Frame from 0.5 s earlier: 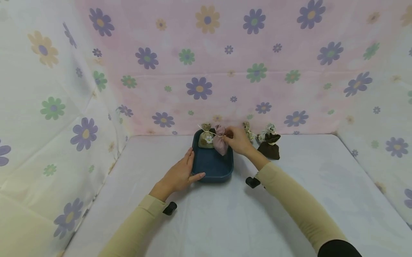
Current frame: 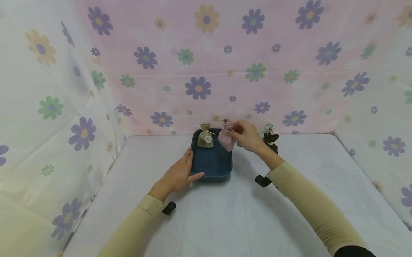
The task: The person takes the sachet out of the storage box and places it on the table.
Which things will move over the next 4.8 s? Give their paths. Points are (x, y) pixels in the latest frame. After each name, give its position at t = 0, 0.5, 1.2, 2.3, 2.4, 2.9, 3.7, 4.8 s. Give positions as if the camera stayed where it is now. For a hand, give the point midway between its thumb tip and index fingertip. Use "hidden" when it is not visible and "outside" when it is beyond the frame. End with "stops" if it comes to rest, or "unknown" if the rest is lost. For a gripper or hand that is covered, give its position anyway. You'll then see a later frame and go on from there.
pink sachet: (227, 137) (242, 138) (245, 147) (248, 150) (245, 146) stops
right hand: (225, 131) (240, 132) (245, 141) (249, 146) (249, 147) (239, 148) (215, 138) (204, 134)

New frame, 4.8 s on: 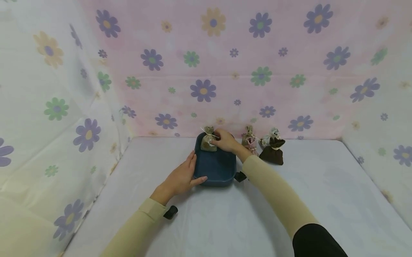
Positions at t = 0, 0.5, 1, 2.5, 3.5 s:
tan sachet with white flower: (209, 141) (208, 144) (208, 144) (233, 148) (263, 156)
right hand: (208, 137) (206, 140) (207, 142) (234, 145) (263, 155)

